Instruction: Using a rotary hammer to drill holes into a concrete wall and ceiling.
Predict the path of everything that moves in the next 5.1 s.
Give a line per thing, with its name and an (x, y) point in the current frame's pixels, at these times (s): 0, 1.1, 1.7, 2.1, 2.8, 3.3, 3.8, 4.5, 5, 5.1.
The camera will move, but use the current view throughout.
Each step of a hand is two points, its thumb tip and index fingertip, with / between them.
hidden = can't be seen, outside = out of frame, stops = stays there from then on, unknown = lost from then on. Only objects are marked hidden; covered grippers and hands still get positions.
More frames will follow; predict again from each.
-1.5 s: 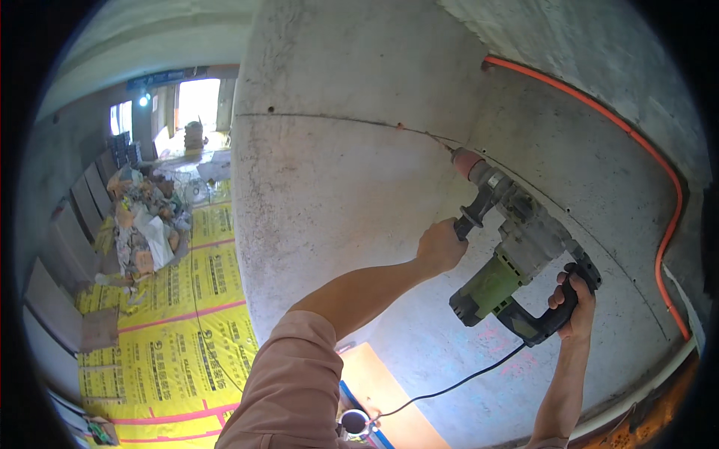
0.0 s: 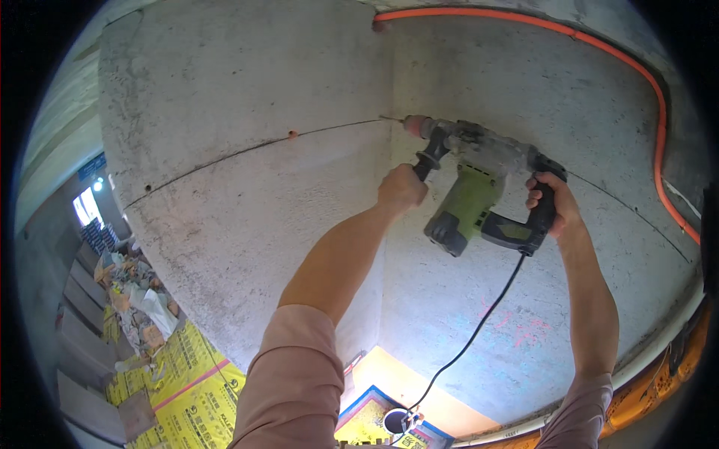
green and grey rotary hammer: (485, 168) (486, 156) (495, 161) (499, 157) (497, 157) (489, 161) (484, 159) stops
left hand: (417, 188)/(410, 183) (427, 187)/(422, 182) (437, 187)/(428, 184) (442, 188)/(435, 187) (443, 187)/(437, 185) (439, 187)/(434, 189) (434, 186)/(425, 188) stops
right hand: (538, 173)/(536, 176) (541, 149)/(540, 153) (542, 155)/(541, 156) (546, 154)/(544, 154) (545, 158)/(543, 157) (539, 159)/(537, 156) (532, 158)/(531, 157) stops

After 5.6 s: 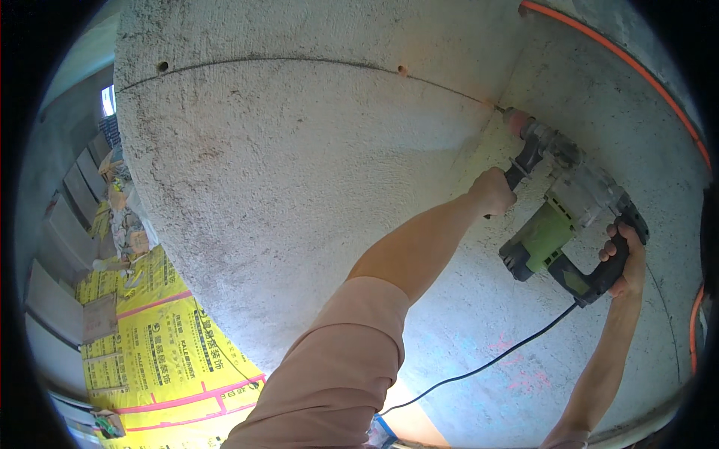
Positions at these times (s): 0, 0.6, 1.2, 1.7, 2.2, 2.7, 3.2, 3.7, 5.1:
green and grey rotary hammer: (576, 196) (576, 197) (572, 195) (568, 191) (568, 190) (586, 206) (485, 388) outside outside
left hand: (508, 197)/(498, 196) (510, 197)/(500, 196) (510, 196)/(497, 192) (504, 193)/(493, 192) (498, 194)/(485, 192) (513, 204)/(506, 193) (465, 360)/(453, 361) (329, 437)/(325, 429) (256, 439)/(264, 421)
right hand: (622, 222)/(619, 220) (620, 223)/(618, 222) (615, 221)/(613, 219) (611, 217)/(609, 215) (610, 214)/(607, 213) (629, 237)/(624, 232) (508, 438)/(511, 433) outside outside

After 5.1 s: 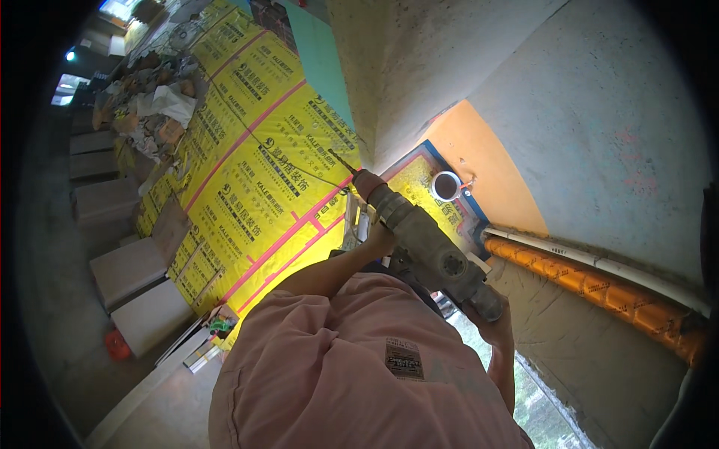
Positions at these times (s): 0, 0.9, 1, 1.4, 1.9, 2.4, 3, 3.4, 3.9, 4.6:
green and grey rotary hammer: (433, 253) (386, 248) (381, 247) (346, 221) (371, 215) (314, 201) (269, 172) (279, 177) (251, 153) (228, 123)
left hand: (409, 243)/(410, 218) (382, 225)/(386, 214) (377, 224)/(381, 213) (344, 208)/(350, 201) (358, 221)/(362, 215) (316, 196)/(323, 189) (296, 181)/(306, 180) (312, 176)/(322, 176) (279, 163)/(291, 168) (235, 56)/(230, 49)
right hand: (464, 308)/(470, 293) (412, 306)/(418, 291) (403, 307)/(410, 291) (355, 276)/(363, 258) (381, 259)/(385, 244) (305, 239)/(315, 221) (247, 203)/(262, 181) (266, 211)/(281, 186) (207, 196)/(229, 177) (242, 183)/(257, 159)

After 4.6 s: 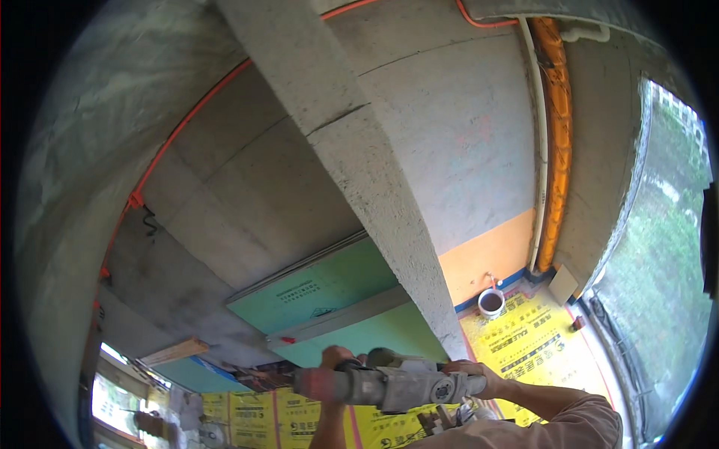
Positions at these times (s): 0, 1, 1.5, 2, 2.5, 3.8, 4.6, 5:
green and grey rotary hammer: (407, 385) (298, 420) (351, 405) (397, 410) (441, 406) (515, 257) (541, 206) (564, 203)
left hand: (357, 359)/(351, 357) (258, 399)/(267, 396) (305, 377)/(310, 385) (370, 382)/(364, 375) (427, 380)/(430, 375) (459, 189)/(470, 189) (496, 177)/(495, 185) (512, 172)/(510, 173)
right hand: (456, 394)/(447, 374) (361, 425)/(340, 399) (414, 416)/(402, 392) (447, 423)/(438, 401) (489, 444)/(497, 415) (560, 399)/(572, 354) (629, 393)/(647, 307) (637, 396)/(656, 324)

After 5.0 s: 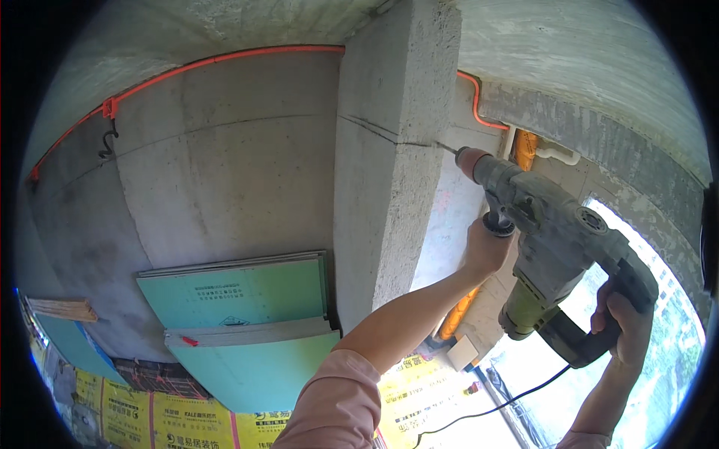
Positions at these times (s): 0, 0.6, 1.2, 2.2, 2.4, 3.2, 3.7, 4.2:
green and grey rotary hammer: (554, 241) (561, 240) (564, 284) (530, 248) (545, 231) (554, 224) (560, 221) (563, 222)
left hand: (511, 227)/(506, 229) (517, 221)/(513, 223) (515, 263)/(513, 259) (487, 230)/(482, 236) (496, 225)/(489, 228) (505, 216)/(496, 218) (509, 212)/(500, 217) (513, 213)/(505, 214)
right hand: (611, 299)/(608, 275) (620, 294)/(616, 274) (616, 345)/(611, 315) (587, 287)/(577, 269) (605, 261)/(594, 250) (615, 253)/(604, 245) (621, 253)/(608, 244) (624, 256)/(612, 242)

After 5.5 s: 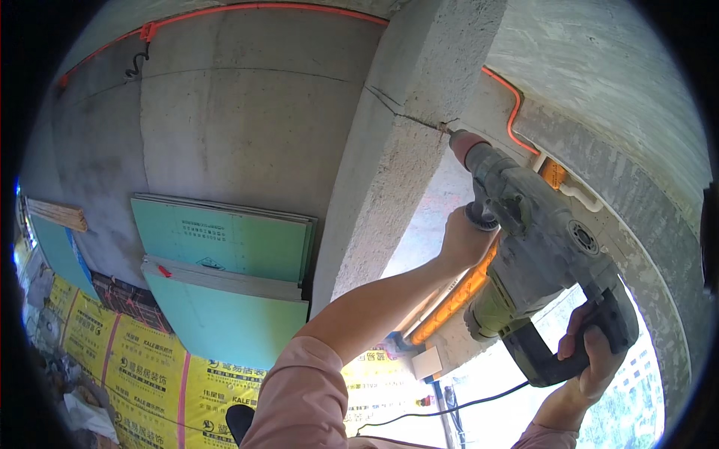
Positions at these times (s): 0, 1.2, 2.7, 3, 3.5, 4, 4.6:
green and grey rotary hammer: (537, 249) (529, 240) (494, 306) (445, 291) (454, 284) (469, 287) (491, 284)
left hand: (500, 219)/(493, 220) (496, 210)/(491, 216) (436, 244)/(446, 237) (383, 220)/(401, 218) (418, 225)/(426, 218) (439, 233)/(443, 237) (454, 236)/(445, 245)
right hand: (593, 328)/(587, 299) (585, 317)/(585, 282) (527, 421)/(534, 398) (499, 409)/(506, 386) (483, 405)/(484, 383) (490, 410)/(496, 379) (541, 404)/(541, 368)

